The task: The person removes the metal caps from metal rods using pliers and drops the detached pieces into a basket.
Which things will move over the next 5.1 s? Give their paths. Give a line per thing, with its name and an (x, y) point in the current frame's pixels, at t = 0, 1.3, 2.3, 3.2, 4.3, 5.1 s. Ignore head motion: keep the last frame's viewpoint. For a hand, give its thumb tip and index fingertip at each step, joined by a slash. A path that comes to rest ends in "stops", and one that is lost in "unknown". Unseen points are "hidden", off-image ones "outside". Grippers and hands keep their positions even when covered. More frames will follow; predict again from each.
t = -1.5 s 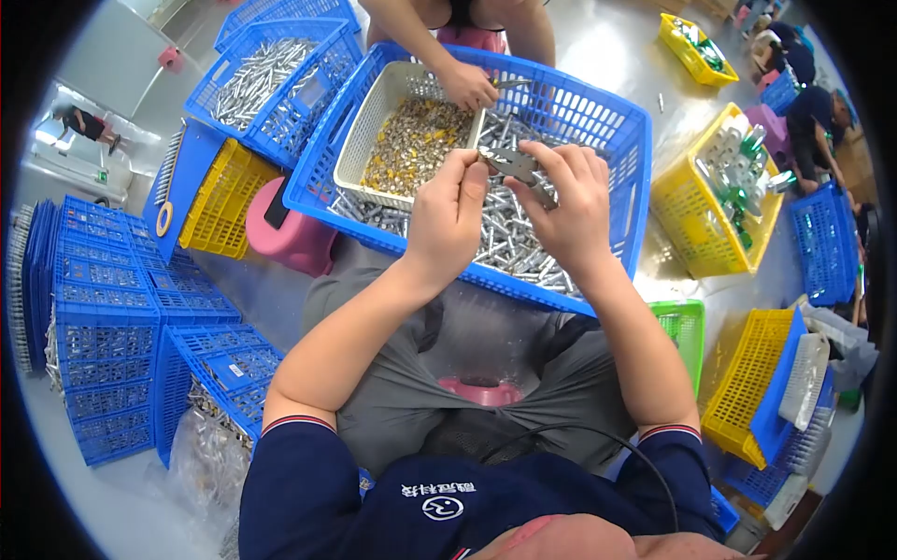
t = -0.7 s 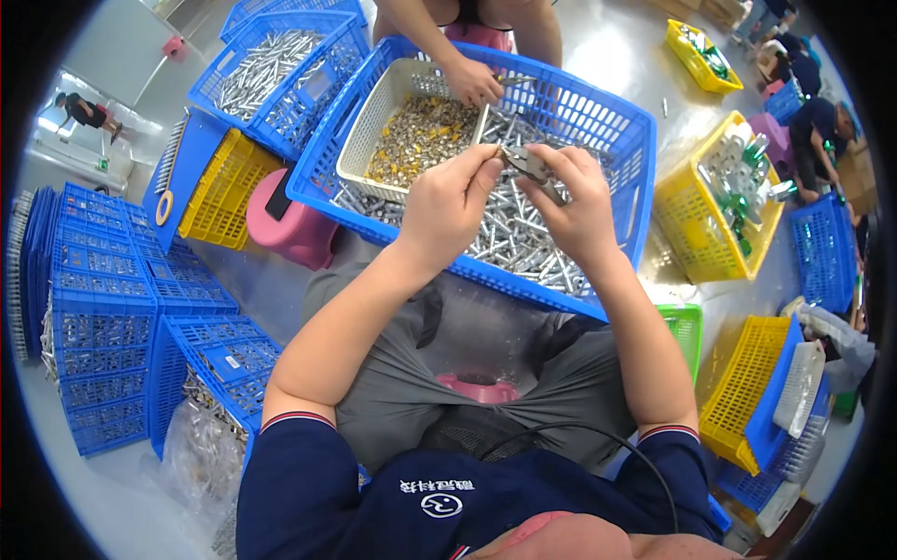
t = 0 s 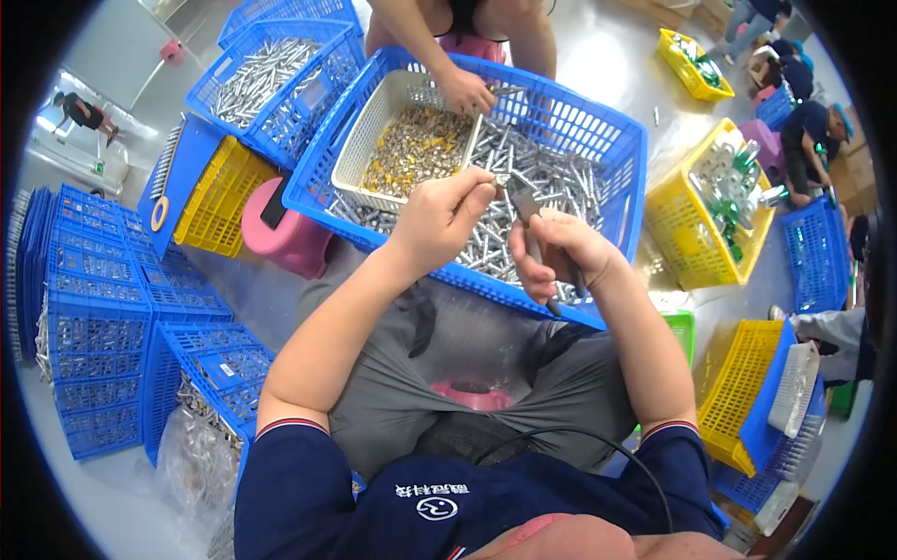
grey-handled pliers: (534, 228) (516, 199) (517, 197) (519, 188) (515, 194) (517, 199)
ribbed metal rod with cap: (495, 183) (478, 179) (471, 192) (472, 215) (482, 187) (484, 194)
left hand: (491, 188)/(492, 192) (477, 183)/(471, 171) (480, 192)/(477, 190) (467, 180)/(485, 195) (482, 181)/(488, 204) (489, 199)/(484, 225)
right hand: (537, 212)/(518, 255) (508, 200)/(534, 217) (502, 205)/(511, 169) (508, 201)/(518, 164) (501, 204)/(506, 184) (504, 212)/(502, 201)

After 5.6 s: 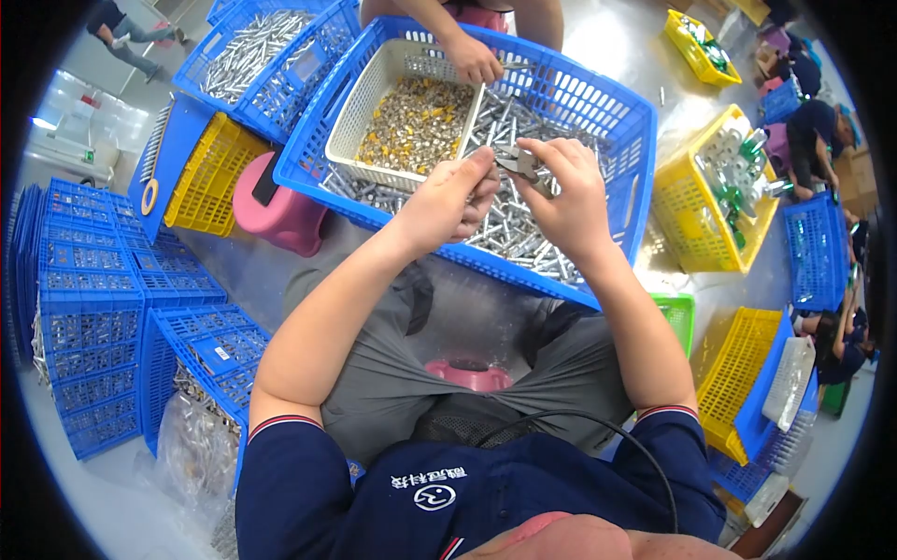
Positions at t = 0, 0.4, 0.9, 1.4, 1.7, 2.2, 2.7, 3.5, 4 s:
grey-handled pliers: (530, 169) (524, 172) (520, 196) (616, 156) (526, 191) (496, 226) (504, 216) (538, 211) (515, 258)
ribbed metal rod with cap: (484, 174) (474, 191) (468, 187) (494, 251) (460, 151) (399, 115) (397, 110) hidden hidden
left hand: (483, 143)/(479, 191) (476, 153)/(480, 194) (481, 160)/(472, 196) (507, 255)/(495, 248) (500, 155)/(496, 136) (434, 107)/(442, 112) (413, 102)/(419, 107) (399, 61)/(384, 33) (512, 183)/(508, 179)
right hand: (521, 179)/(527, 144) (520, 184)/(524, 154) (502, 204)/(507, 222) (597, 127)/(591, 138) (508, 187)/(492, 200) (482, 220)/(462, 234) (486, 196)/(474, 209) (532, 169)/(527, 184) (507, 238)/(507, 245)

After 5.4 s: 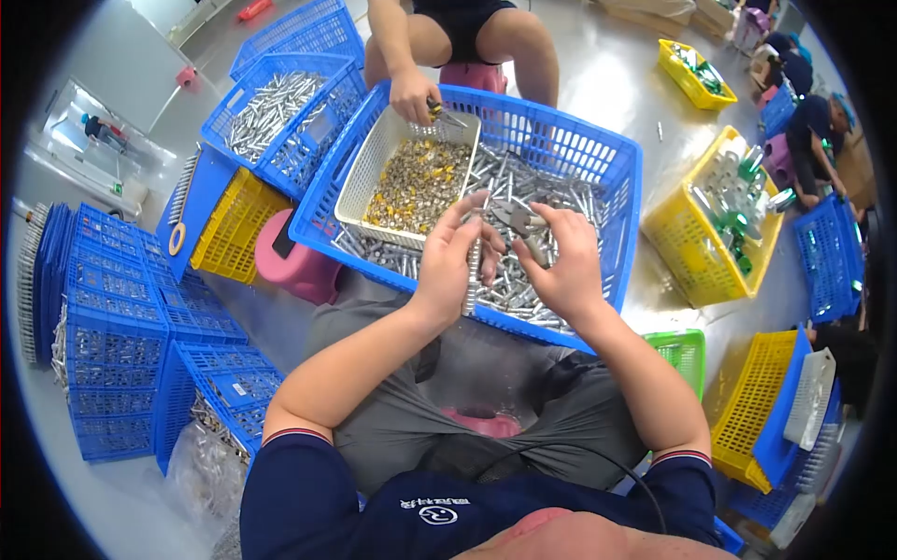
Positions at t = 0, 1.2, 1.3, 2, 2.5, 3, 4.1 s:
grey-handled pliers: (527, 228) (521, 220) (522, 221) (517, 232) (505, 239) (513, 257) (533, 285)
ribbed metal rod with cap: (474, 265) (466, 239) (466, 233) (473, 194) (465, 192) (469, 204) (486, 234)
left hand: (477, 220)/(486, 205) (472, 208)/(482, 195) (474, 203)/(485, 194) (484, 190)/(493, 196) (481, 183)/(482, 191) (488, 193)/(483, 198) (503, 226)/(495, 224)
right hand: (522, 245)/(537, 207) (522, 234)/(530, 200) (516, 234)/(525, 212) (505, 240)/(503, 256) (504, 232)/(487, 259) (517, 240)/(494, 270) (551, 260)/(516, 293)

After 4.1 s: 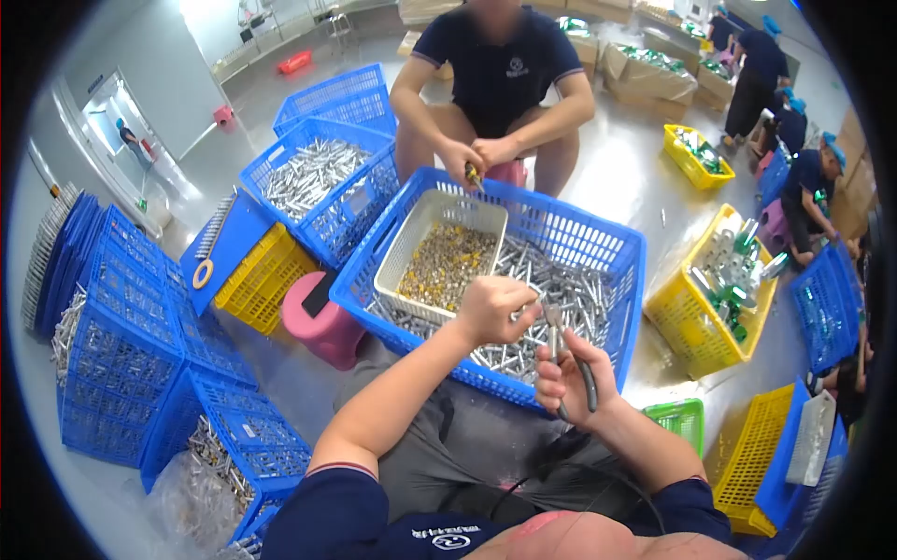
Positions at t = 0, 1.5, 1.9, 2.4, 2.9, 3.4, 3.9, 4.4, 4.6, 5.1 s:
grey-handled pliers: (559, 350) (587, 309) (572, 314) (572, 311) (574, 314) (566, 321) (569, 331) (569, 328) (570, 327) (656, 287)
ribbed metal rod with cap: (521, 311) (506, 309) (526, 310) (525, 322) (524, 322) (529, 311) (528, 309) (523, 317) (522, 318) (502, 340)
left hand: (535, 305)/(529, 303) (525, 300)/(526, 309) (535, 303)/(541, 316) (529, 297)/(545, 318) (533, 302)/(540, 308) (543, 310)/(538, 309) (543, 307)/(533, 306) (533, 296)/(539, 305) (529, 292)/(540, 304) (518, 316)/(524, 328)
right hand: (572, 331)/(546, 355) (568, 326)/(580, 321) (567, 326)/(581, 306) (575, 328)/(587, 303) (570, 333)/(582, 311) (556, 344)/(566, 331) (557, 346)/(551, 336) (562, 344)/(559, 343) (567, 344)/(562, 342) (633, 291)/(630, 287)

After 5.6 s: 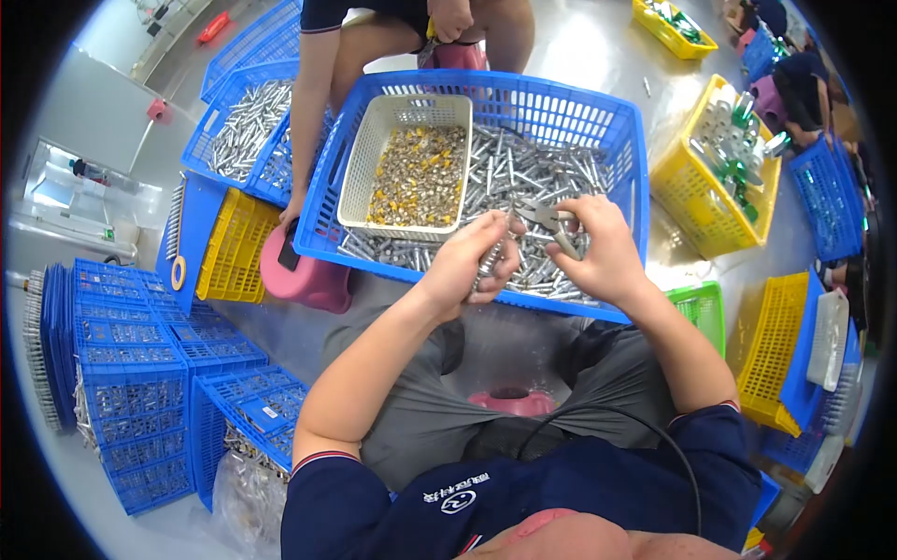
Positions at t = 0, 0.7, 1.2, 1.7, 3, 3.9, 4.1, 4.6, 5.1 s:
grey-handled pliers: (555, 224) (553, 218) (555, 211) (551, 214) (551, 235) (553, 214) (549, 209) (530, 203) (520, 200)
ribbed metal rod with cap: (492, 253) (493, 232) (494, 228) (490, 236) (498, 212) (447, 193) (453, 197) (471, 207) (467, 209)
left hand: (496, 217)/(519, 234) (490, 217)/(512, 218) (505, 216)/(519, 210) (497, 213)/(514, 209) (513, 207)/(513, 196) (440, 170)/(454, 198) (453, 169)/(462, 204) (464, 176)/(475, 219) (466, 183)/(482, 215)
right hand: (557, 245)/(563, 213) (558, 238)/(562, 207) (562, 234)/(564, 199) (555, 234)/(557, 196) (533, 251)/(532, 247) (532, 223)/(533, 222) (530, 216)/(526, 213) (517, 224)/(526, 192) (521, 219)/(524, 187)

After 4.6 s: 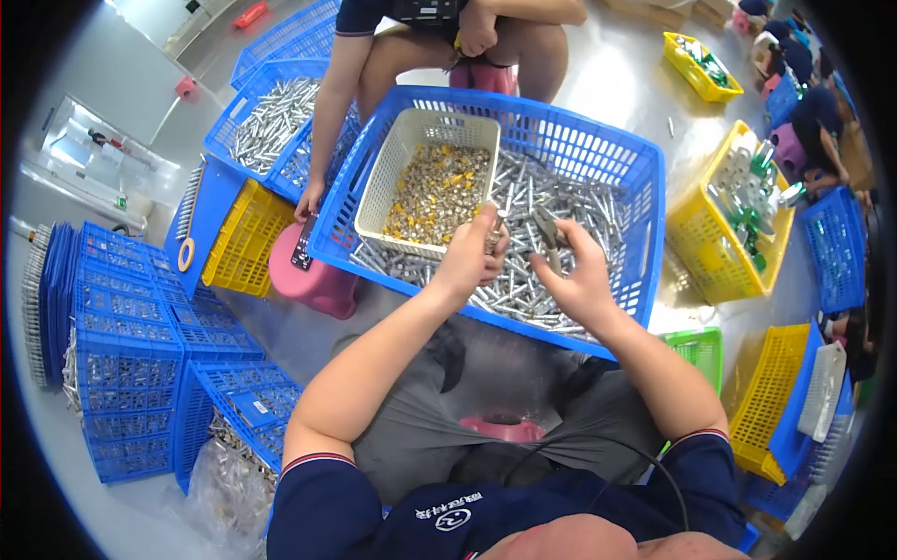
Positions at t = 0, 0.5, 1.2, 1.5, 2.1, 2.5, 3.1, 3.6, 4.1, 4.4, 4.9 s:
grey-handled pliers: (551, 238) (542, 234) (537, 272) (533, 268) (535, 271) (535, 275) (534, 278) (535, 275) hidden hidden hidden
ribbed metal rod with cap: (493, 235) (489, 238) (376, 174) (343, 201) (183, 271) (176, 298) (167, 339) (170, 310) (162, 345) (168, 312) (182, 345)
left hand: (490, 204)/(495, 248) (491, 211)/(503, 245) (393, 157)/(398, 177) (347, 183)/(353, 191) (61, 236)/(122, 306) unknown
right hand: (535, 258)/(548, 227) (539, 252)/(546, 221) (530, 297)/(520, 271) (527, 292)/(520, 267) (530, 294)/(520, 274) (528, 295)/(521, 273) (526, 296)/(518, 277) (525, 289)/(520, 273) (537, 319)/(546, 311) stops

